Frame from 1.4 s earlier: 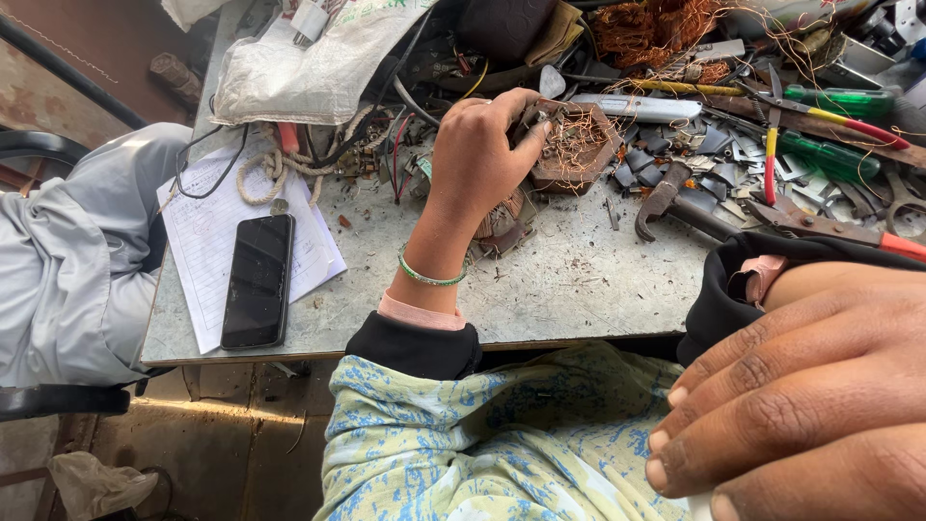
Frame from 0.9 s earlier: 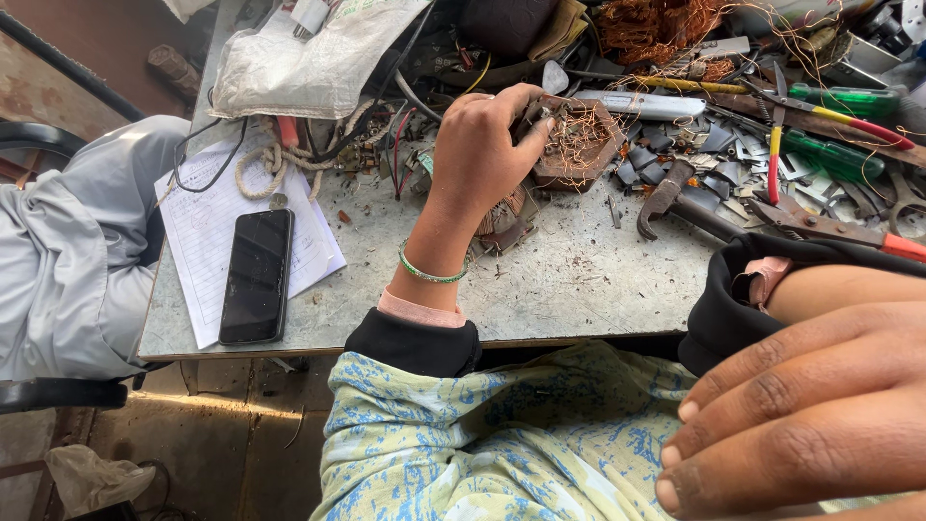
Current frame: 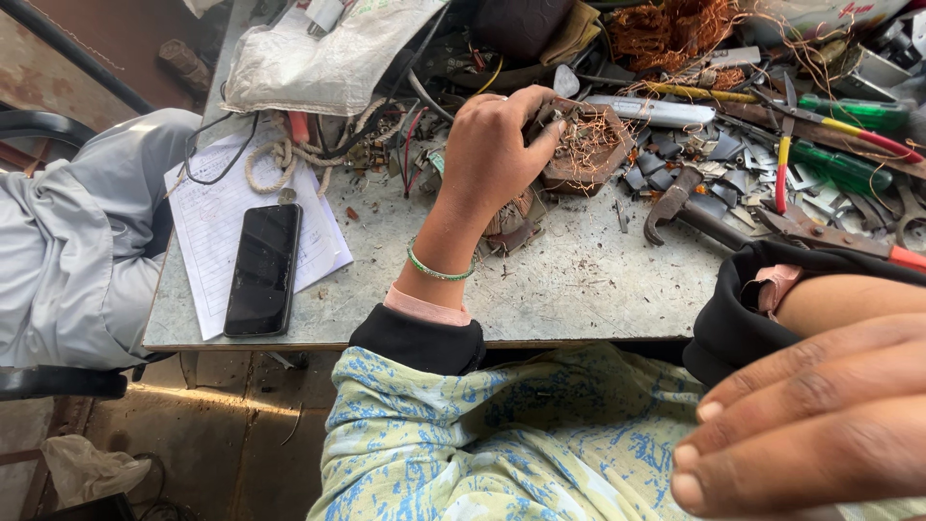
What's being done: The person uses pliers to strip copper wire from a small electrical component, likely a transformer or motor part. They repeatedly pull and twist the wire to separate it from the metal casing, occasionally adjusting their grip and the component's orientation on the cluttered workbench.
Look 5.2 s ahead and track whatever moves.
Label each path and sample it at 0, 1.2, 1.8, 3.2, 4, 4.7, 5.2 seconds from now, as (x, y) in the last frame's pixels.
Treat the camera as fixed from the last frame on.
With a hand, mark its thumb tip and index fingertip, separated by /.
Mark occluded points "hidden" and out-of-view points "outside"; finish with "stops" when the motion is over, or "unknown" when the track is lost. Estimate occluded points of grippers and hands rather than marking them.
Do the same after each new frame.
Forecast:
white paper cup: hidden hidden hidden hidden hidden (744, 362) (870, 264)
left hand: (559, 122)/(554, 106) (561, 121)/(555, 104) (559, 123)/(550, 107) (553, 119)/(547, 100) (558, 125)/(548, 101) (549, 116)/(540, 94) (569, 114)/(560, 93)
right hand: outside/(738, 512) outside/(740, 504) outside/(783, 502) outside/(752, 484) outside (818, 414)/(679, 306) (863, 283)/(860, 257)

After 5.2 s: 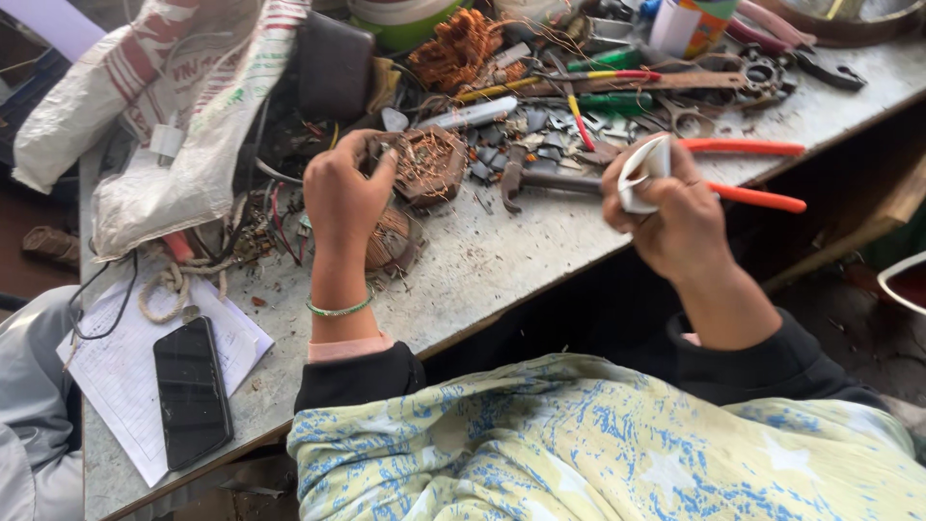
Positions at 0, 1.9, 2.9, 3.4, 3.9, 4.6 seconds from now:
white paper cup: (644, 174) (750, 285) (683, 234) (677, 235) (641, 263) hidden
small brown electrical component: (378, 152) hidden (387, 129) (381, 127) (380, 133) (364, 146)
left hand: (392, 153)/(378, 140) (382, 139)/(348, 141) (398, 132)/(389, 118) (401, 124)/(385, 125) (393, 136)/(388, 119) (379, 146)/(365, 129)
right hand: (647, 189)/(636, 172) (777, 270)/(738, 266) (686, 237)/(683, 219) (684, 210)/(662, 217) (640, 250)/(636, 250) (633, 300)/(626, 285)

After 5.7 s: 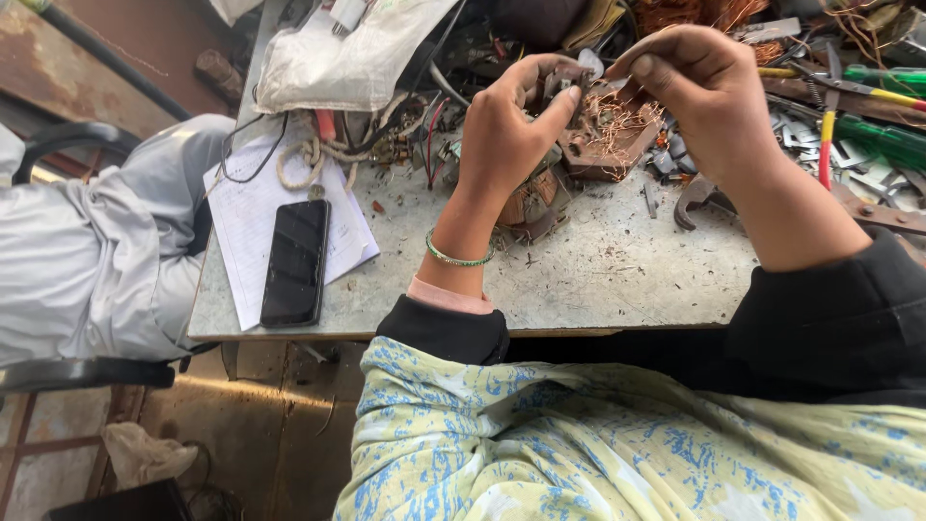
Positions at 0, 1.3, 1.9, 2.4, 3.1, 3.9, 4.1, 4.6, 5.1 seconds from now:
small brown electrical component: (560, 87) (525, 71) (486, 52) (551, 64) (583, 72) (580, 79) (562, 56) (533, 43) (519, 42)
pliers with yellow and red handles: (833, 85) (833, 85) (833, 85) (833, 85) (833, 85) (833, 85) (833, 85) (833, 85) (924, 71)
tangle of thin copper wire: (613, 116) (619, 56) (702, 38) hidden hidden hidden hidden hidden hidden
left hand: (570, 94)/(567, 69) (528, 55)/(530, 62) (467, 39)/(468, 24) (565, 63)/(562, 44) (597, 95)/(595, 37) (586, 96)/(599, 51) (577, 77)/(578, 36) (548, 55)/(541, 16) (535, 55)/(528, 17)
right hand: (641, 60)/(628, 55) (615, 117)/(643, 38) (690, 77)/(728, 7) (621, 102)/(632, 60) (615, 103)/(617, 86) (684, 79)/(686, 67) (786, 57)/(796, 46) (879, 52)/(896, 48) (925, 47)/outside

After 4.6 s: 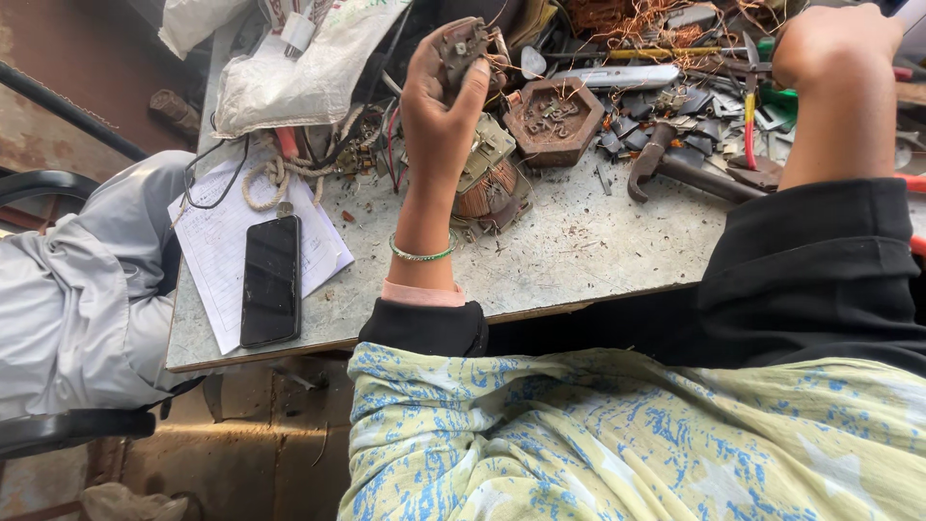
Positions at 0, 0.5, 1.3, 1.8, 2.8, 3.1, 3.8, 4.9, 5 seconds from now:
small brown electrical component: (466, 54) (454, 54) (460, 56) (459, 47) (420, 39) (415, 38) (386, 33) (403, 41) (407, 37)
pliers with yellow and red handles: (752, 68) (815, 44) outside (493, 63) (462, 135) (474, 117) (469, 91) (483, 75) (486, 77)
left hand: (481, 64)/(470, 28) (470, 65)/(458, 30) (477, 63)/(462, 27) (471, 64)/(453, 18) (425, 61)/(417, 28) (415, 54)/(424, 24) (396, 53)/(399, 23) (428, 55)/(410, 21) (428, 54)/(406, 21)
right hand: (781, 34)/(795, 29) (815, 26)/(828, 27) (632, 27)/(630, 47) (502, 103)/(498, 114) (490, 208)/(486, 68) (498, 189)/(487, 80) (501, 168)/(488, 123) (527, 132)/(525, 92) (529, 133)/(524, 98)

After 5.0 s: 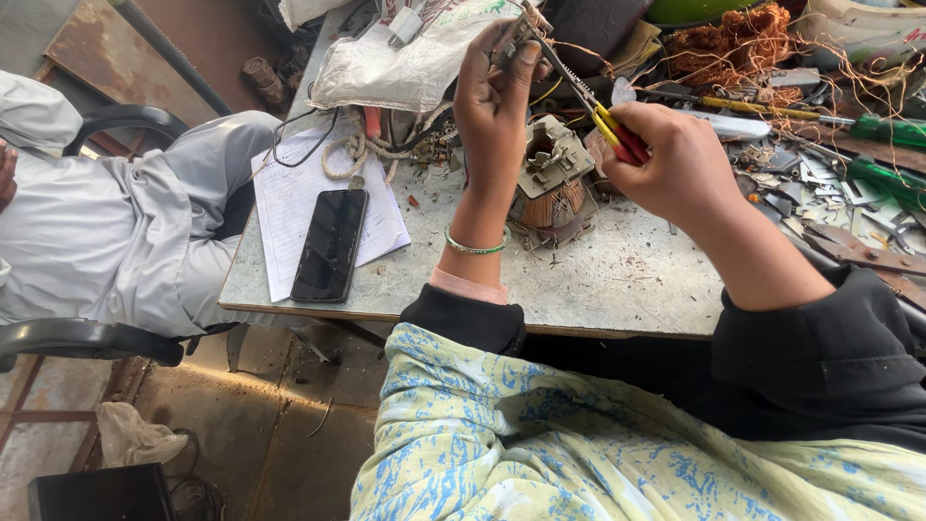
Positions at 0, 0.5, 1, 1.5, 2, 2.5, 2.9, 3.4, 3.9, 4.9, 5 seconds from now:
small brown electrical component: (515, 39) (505, 37) (508, 40) (518, 40) (497, 39) (508, 43) (515, 45) (517, 50) (521, 49) (525, 56) (527, 54)
pliers with yellow and red handles: (582, 91) (564, 101) (564, 100) (588, 94) (570, 94) (571, 99) (579, 96) (585, 99) (579, 106) (594, 83) (593, 81)
left hand: (531, 58)/(518, 24) (506, 50)/(517, 28) (518, 53)/(514, 24) (530, 60)/(517, 22) (505, 59)/(507, 31) (519, 56)/(522, 29) (525, 59)/(520, 26) stops
right hand: (610, 153)/(611, 119) (601, 168)/(585, 173) (582, 179)/(564, 148) (609, 158)/(610, 123) (602, 162)/(589, 158) (589, 166)/(582, 145) (587, 160)/(587, 139) (591, 164)/(590, 142) (586, 168)/(585, 142) (614, 137)/(625, 102) (611, 138)/(627, 102)

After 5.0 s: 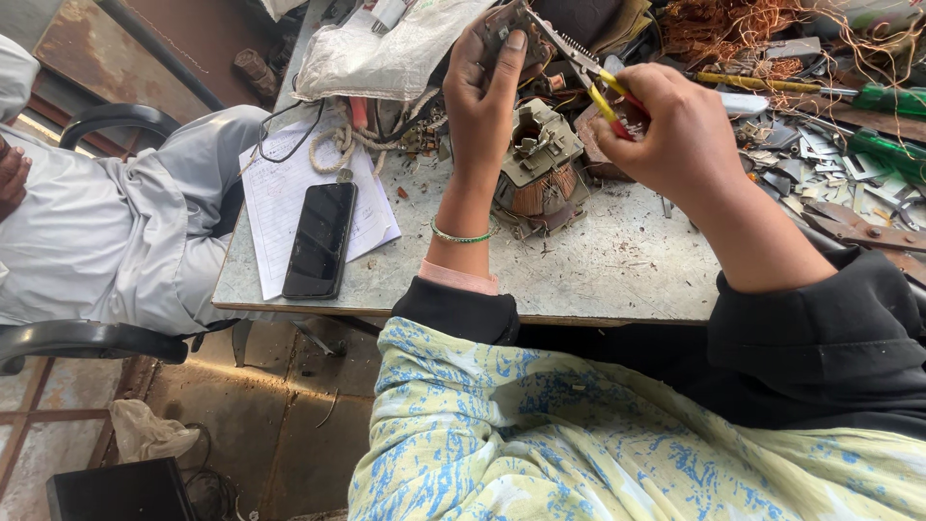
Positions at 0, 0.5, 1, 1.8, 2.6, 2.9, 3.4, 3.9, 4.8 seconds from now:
small brown electrical component: (514, 38) (509, 32) (515, 37) (517, 45) (513, 45) (521, 40) (537, 47) (509, 45) (508, 51)
pliers with yellow and red handles: (583, 64) (573, 79) (585, 65) (577, 63) (584, 73) (573, 72) (662, 34) (604, 47) (589, 75)
left hand: (514, 43)/(510, 11) (509, 43)/(517, 17) (506, 45)/(517, 20) (521, 43)/(524, 21) (524, 44)/(512, 16) (525, 47)/(519, 13) (549, 57)/(550, 30) (509, 45)/(518, 30) (524, 44)/(521, 33)
right hand: (603, 123)/(619, 84) (594, 144)/(584, 139) (589, 144)/(584, 137) (599, 124)/(614, 80) (598, 128)/(590, 117) (599, 133)/(583, 139) (649, 94)/(648, 83) (635, 126)/(656, 53) (655, 109)/(653, 67)

